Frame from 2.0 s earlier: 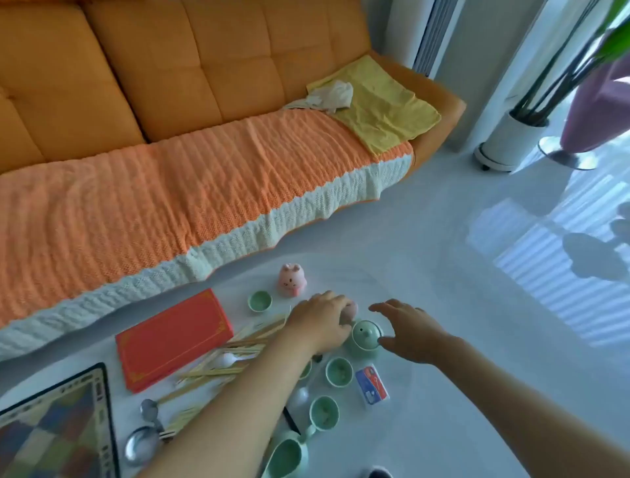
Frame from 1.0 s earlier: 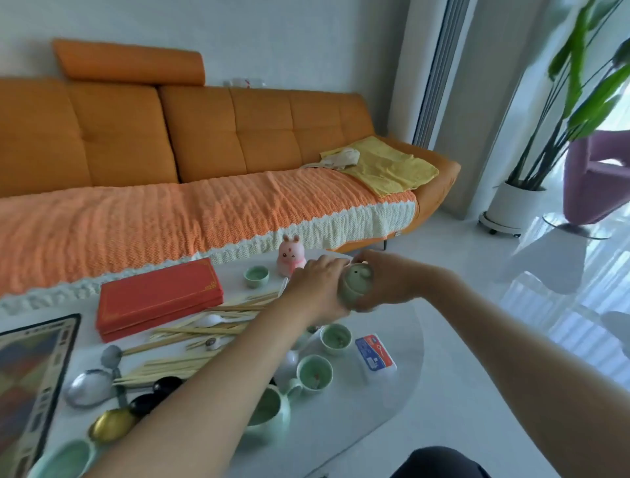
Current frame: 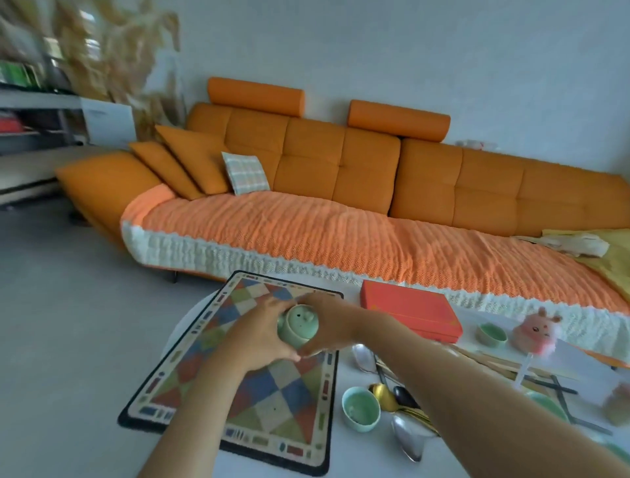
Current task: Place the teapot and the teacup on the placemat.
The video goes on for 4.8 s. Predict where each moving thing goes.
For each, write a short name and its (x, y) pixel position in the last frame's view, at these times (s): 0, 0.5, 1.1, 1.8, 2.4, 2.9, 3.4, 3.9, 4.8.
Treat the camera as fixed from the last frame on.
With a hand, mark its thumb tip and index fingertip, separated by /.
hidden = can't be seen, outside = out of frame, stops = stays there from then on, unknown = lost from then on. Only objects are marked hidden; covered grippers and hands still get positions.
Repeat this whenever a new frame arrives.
green ceramic teapot: (298, 325) (269, 326) (258, 295) (254, 287) stops
green teacup: (360, 408) (360, 408) (360, 408) (360, 408) (365, 409) (426, 373) (482, 382) (383, 352) (257, 354)
green teacup: (547, 406) (547, 406) (547, 406) (547, 406) (547, 406) (547, 406) (538, 408) (442, 359) (294, 352)
left hand: (307, 360)/(304, 301) (265, 344)/(242, 283) (254, 354)/(239, 315) (298, 318)/(295, 316) (379, 436)/(381, 379) (441, 390)/(446, 364) (503, 398)/(495, 360) (398, 368)/(392, 330) (261, 371)/(261, 338)
right hand: (298, 356)/(297, 310) (264, 347)/(269, 303) (253, 308)/(266, 280) (291, 300)/(288, 277) (409, 389)/(384, 362) (526, 390)/(512, 357) (541, 424)/(530, 383) (433, 375)/(431, 334) (289, 370)/(289, 322)

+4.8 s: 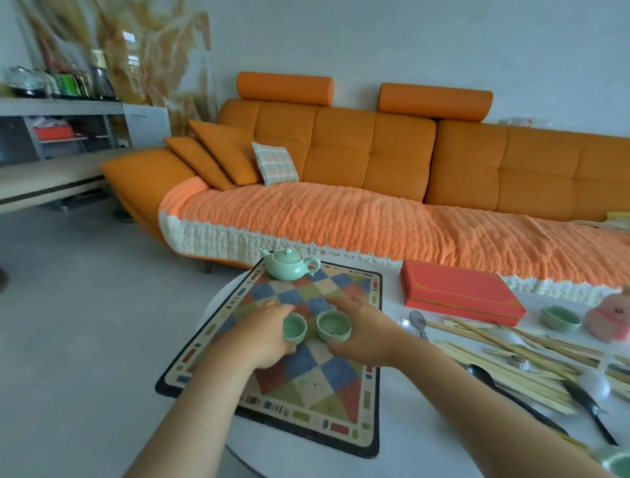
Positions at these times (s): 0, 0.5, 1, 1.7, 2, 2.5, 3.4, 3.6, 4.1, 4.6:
green teacup: (293, 328) (265, 292) (261, 287) (255, 283) stops
green teacup: (334, 326) (299, 300) (293, 291) stops
green ceramic pitcher: outside outside outside outside outside (615, 475) (416, 330) (362, 333) (341, 320) (340, 292)
left hand: (299, 345)/(297, 312) (273, 302)/(265, 285) (269, 297)/(257, 278) (448, 339)/(451, 322) (538, 430)/(523, 409) outside (437, 360)/(425, 313) (379, 361)/(368, 316) (314, 289)/(320, 274) (308, 289)/(308, 265)
right hand: (329, 344)/(326, 295) (289, 307)/(305, 276) (281, 301)/(301, 275) (464, 355)/(448, 338) (573, 437)/(524, 410) outside/(601, 431) (419, 362)/(414, 302) (366, 357)/(354, 306) (341, 337)/(339, 294) (337, 299)/(333, 268)

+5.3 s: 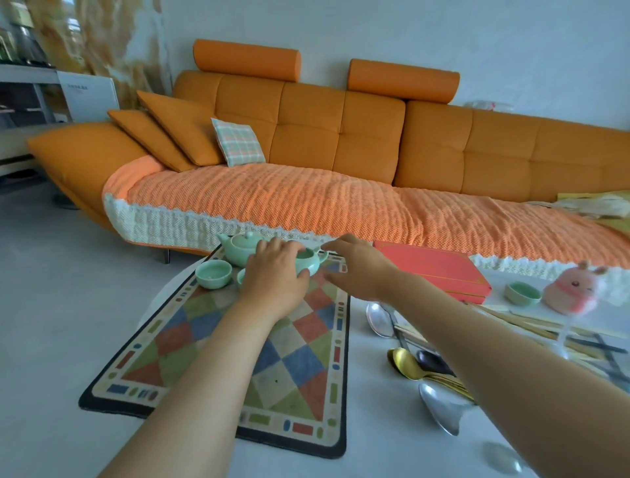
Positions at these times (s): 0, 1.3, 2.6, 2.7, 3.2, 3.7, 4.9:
green teacup: hidden outside (288, 324) (262, 326) (226, 317) (195, 302) (189, 298)
green teacup: hidden outside (348, 318) (322, 318) (270, 317) (247, 309) (242, 306)
left hand: (308, 263)/(304, 243) outside (307, 343)/(300, 310) (274, 346)/(268, 330) (237, 335)/(220, 330) (207, 314)/(191, 310) (496, 283)/(483, 267)
right hand: (324, 270)/(321, 243) outside (341, 338)/(340, 296) (313, 337)/(314, 296) (272, 334)/(270, 289) (242, 325)/(252, 294) (506, 287)/(496, 272)

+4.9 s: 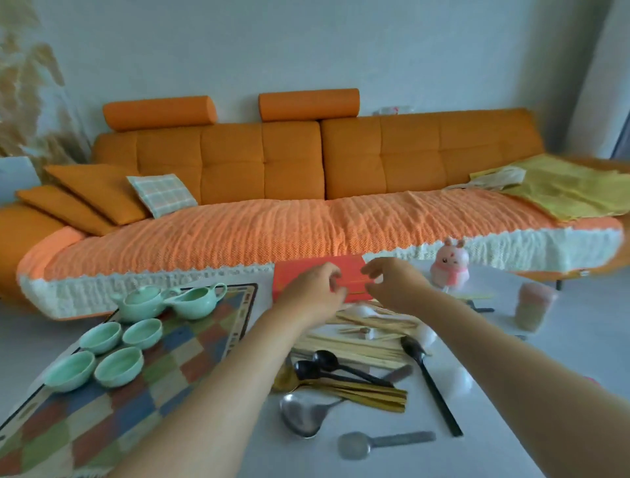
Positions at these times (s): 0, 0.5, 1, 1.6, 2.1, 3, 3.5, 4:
green teacup: hidden (407, 278) (396, 266) (280, 298) (178, 387) (80, 407) (70, 410) (61, 413)
left hand: (348, 283)/(343, 269) (414, 288)/(399, 267) (399, 278)/(396, 253) (288, 320)/(283, 282) (171, 415)/(174, 355) (70, 421)/(63, 406) (116, 375)/(105, 351) (363, 302)/(362, 286)
right hand: (368, 283)/(363, 270) (413, 285)/(412, 263) (400, 276)/(401, 253) (276, 317)/(277, 288) (150, 419)/(170, 370) (89, 431)/(81, 415) (137, 387)/(129, 375) (396, 295)/(384, 282)

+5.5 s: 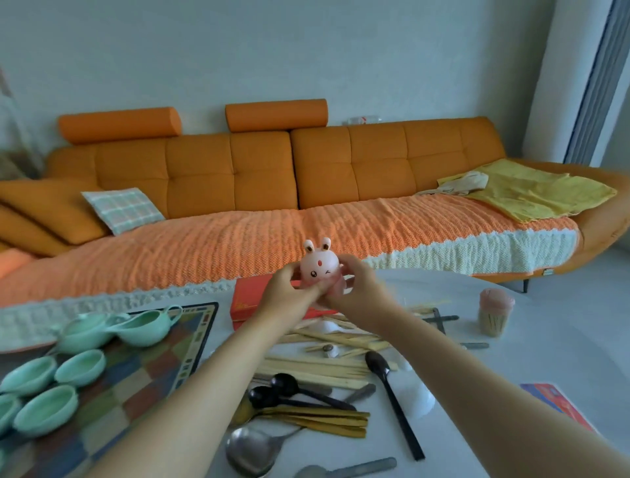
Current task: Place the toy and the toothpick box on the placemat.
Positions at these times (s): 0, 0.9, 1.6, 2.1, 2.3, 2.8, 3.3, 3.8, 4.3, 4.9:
pink rabbit toy: (320, 270) (132, 358) (127, 347) stops
pink-lidded toothpick jar: (494, 311) hidden hidden hidden hidden hidden (498, 301) (490, 320) (465, 342) (223, 350)
plastic box with blue and red label: (556, 404) (556, 404) (556, 404) (556, 404) (556, 404) (556, 404) (556, 404) (556, 404) (497, 375) (274, 338)
left hand: (337, 275)/(320, 267) (106, 376)/(102, 348) (80, 397)/(84, 355) (119, 341)/(110, 327) (191, 326)/(185, 312) (429, 303)/(421, 279) (502, 324)/(492, 289) (501, 344)/(483, 300) (482, 366)/(459, 318) (245, 367)/(228, 318)
right hand: (316, 295)/(326, 264) (106, 396)/(135, 343) (93, 372)/(135, 342) (141, 363)/(157, 329) (222, 334)/(223, 309) (448, 300)/(438, 278) (491, 301)/(488, 285) (500, 334)/(500, 302) (491, 395)/(484, 358) (265, 352)/(259, 309)

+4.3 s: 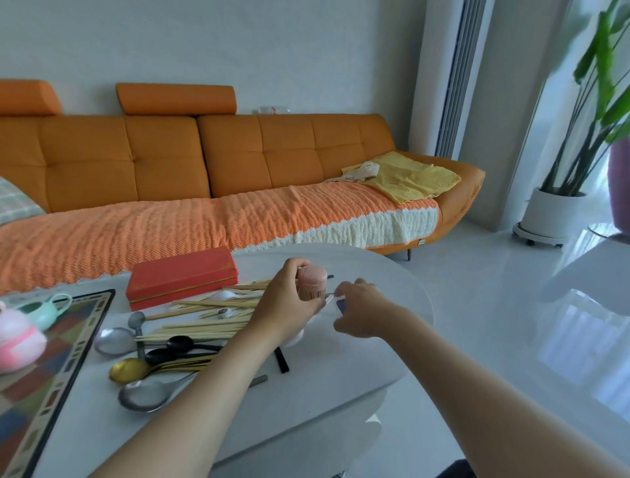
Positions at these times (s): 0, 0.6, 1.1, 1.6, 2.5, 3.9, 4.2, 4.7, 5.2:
pink-lidded toothpick jar: (311, 283) (115, 313) outside outside outside outside stops
plastic box with blue and red label: (342, 306) (168, 299) (44, 345) (62, 351) (66, 315) (74, 314) stops
tiny white trinket with dark top: (224, 312) (224, 312) (224, 312) (224, 312) (224, 312) (224, 312) (223, 313) (166, 311) outside
left hand: (326, 299)/(312, 269) (135, 328)/(115, 289) outside outside outside (190, 324)/(194, 309) (205, 326)/(207, 310) (167, 305)/(160, 297) outside
right hand: (337, 320)/(337, 298) (153, 313)/(148, 281) (14, 360)/(19, 345) (58, 378)/(36, 331) (54, 328)/(74, 301) (242, 297)/(219, 301) (226, 311)/(211, 310) (157, 323)/(162, 304) outside

